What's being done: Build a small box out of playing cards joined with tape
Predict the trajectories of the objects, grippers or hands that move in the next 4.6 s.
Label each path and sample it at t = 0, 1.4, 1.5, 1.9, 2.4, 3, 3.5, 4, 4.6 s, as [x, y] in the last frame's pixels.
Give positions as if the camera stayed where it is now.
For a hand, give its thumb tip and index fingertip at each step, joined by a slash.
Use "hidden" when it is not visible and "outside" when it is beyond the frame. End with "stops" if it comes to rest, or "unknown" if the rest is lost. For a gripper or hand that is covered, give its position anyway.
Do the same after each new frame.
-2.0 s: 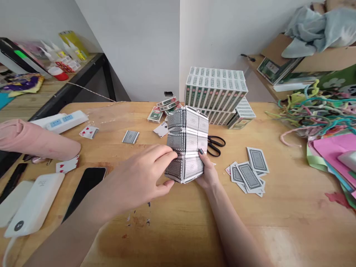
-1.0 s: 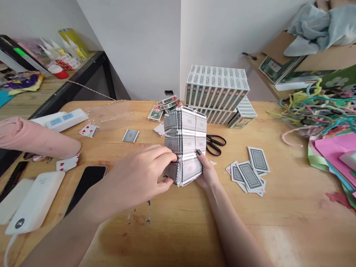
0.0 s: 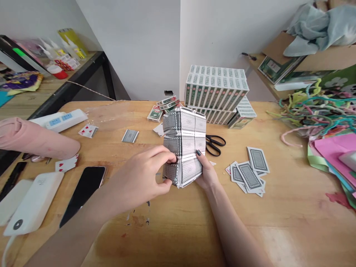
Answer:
left hand: [166, 176]/[175, 163] [167, 177]/[174, 174] [167, 177]/[174, 174] [168, 178]/[174, 177] [169, 177]/[174, 178] [165, 175]/[174, 174] [164, 174]/[171, 175] [166, 172]/[174, 173] [181, 180]/[185, 164]

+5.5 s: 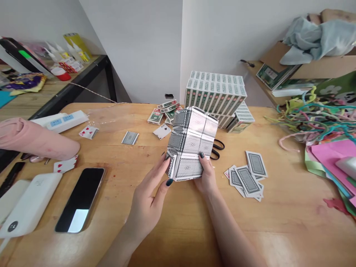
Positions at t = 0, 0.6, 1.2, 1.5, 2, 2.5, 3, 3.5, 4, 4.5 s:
box made of taped playing cards: [191, 144] [188, 147] [185, 148] [185, 147] [185, 148] [192, 144] [192, 144] [191, 145] [185, 147] [188, 146]
left hand: [166, 182]/[169, 159] [168, 184]/[169, 164] [174, 192]/[170, 163] [174, 189]/[170, 163] [174, 190]/[171, 162] [166, 174]/[168, 158] [165, 171]/[163, 163] [162, 168]/[161, 162] [160, 169]/[159, 175] [162, 166]/[158, 174]
right hand: [199, 154]/[198, 146] [197, 156]/[198, 145] [196, 155]/[194, 147] [195, 156]/[194, 147] [196, 155]/[193, 147] [198, 155]/[202, 146] [198, 156]/[202, 148] [194, 157]/[201, 148] [190, 162]/[202, 149] [191, 160]/[204, 147]

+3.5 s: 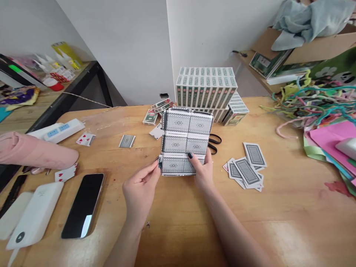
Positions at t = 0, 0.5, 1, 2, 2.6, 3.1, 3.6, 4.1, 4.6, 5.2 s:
box made of taped playing cards: [186, 142] [181, 145] [184, 143] [185, 143] [181, 150] [181, 151] [181, 151] [179, 154] [179, 156] [184, 154]
left hand: [158, 168]/[158, 162] [157, 169]/[158, 175] [160, 165]/[156, 174] [191, 179]/[182, 159] [176, 185]/[174, 165] [178, 184]/[174, 168] [175, 184]/[175, 173] [170, 184]/[175, 178] [173, 194]/[171, 166] [176, 189]/[174, 170]
right hand: [190, 154]/[197, 145] [186, 159]/[198, 145] [187, 157]/[200, 143] [200, 151]/[191, 149] [196, 154]/[186, 153] [196, 155]/[187, 154] [196, 156]/[187, 154] [194, 157]/[185, 156] [194, 157]/[185, 158] [196, 155]/[184, 158]

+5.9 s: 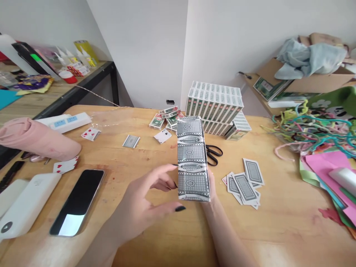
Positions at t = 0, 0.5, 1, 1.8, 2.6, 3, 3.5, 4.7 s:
box made of taped playing cards: [192, 159] [185, 161] [190, 173] [180, 170] [178, 164] [178, 165] [174, 162] [173, 162]
left hand: [180, 203]/[178, 169] [182, 170]/[166, 135] [170, 191]/[174, 158] [170, 188]/[170, 166] [174, 187]/[180, 176] [176, 187]/[182, 178] [178, 183]/[182, 175] [179, 185]/[185, 177]
right hand: [200, 163]/[189, 165] [195, 174]/[191, 167] [201, 181]/[208, 149] [195, 176]/[206, 155] [200, 177]/[210, 162] [201, 179]/[210, 164] [198, 174]/[205, 156] [199, 170]/[203, 153]

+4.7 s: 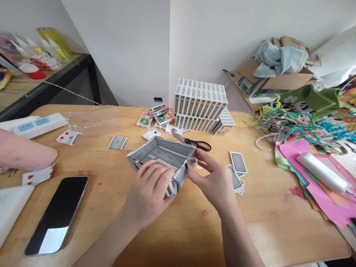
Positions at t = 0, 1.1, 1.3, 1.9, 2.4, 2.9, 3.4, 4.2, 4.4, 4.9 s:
box made of taped playing cards: [163, 161] [161, 163] [160, 163] [159, 163] [156, 163] [153, 163] [151, 164] [146, 156] [148, 153] [142, 152]
left hand: [171, 183]/[176, 175] [169, 184]/[177, 175] [169, 184]/[177, 176] [169, 185]/[176, 176] [169, 184]/[173, 177] [169, 185]/[172, 179] [166, 185]/[169, 180] [158, 180]/[159, 178] [158, 178]/[160, 172] [155, 171]/[157, 181]
right hand: [189, 167]/[192, 150] [189, 170]/[191, 151] [189, 170]/[191, 150] [186, 172]/[188, 152] [186, 170]/[186, 154] [182, 171]/[186, 157] [180, 172]/[184, 158] [174, 167]/[185, 159] [172, 167]/[182, 162] [164, 172]/[173, 170]

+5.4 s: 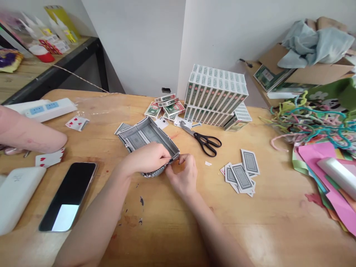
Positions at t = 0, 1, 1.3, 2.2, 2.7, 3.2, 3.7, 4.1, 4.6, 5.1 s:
box made of taped playing cards: [148, 144] [151, 140] [150, 139] [150, 139] [151, 138] [153, 138] [156, 138] [159, 137] [163, 136] [175, 146]
left hand: [166, 161]/[158, 166] [164, 162]/[171, 162] [164, 160]/[171, 160] [163, 161]/[170, 163] [164, 161]/[170, 163] [163, 157]/[172, 154] [167, 158]/[177, 152] [169, 157]/[178, 153] [170, 149]/[176, 140] [173, 137]/[158, 108]
right hand: [173, 166]/[180, 166] [171, 163]/[177, 158] [173, 161]/[175, 159] [172, 161]/[176, 164] [172, 161]/[175, 166] [173, 161]/[179, 154] [176, 161]/[182, 152] [179, 160]/[182, 156] [177, 156]/[188, 134] [191, 139]/[185, 132]

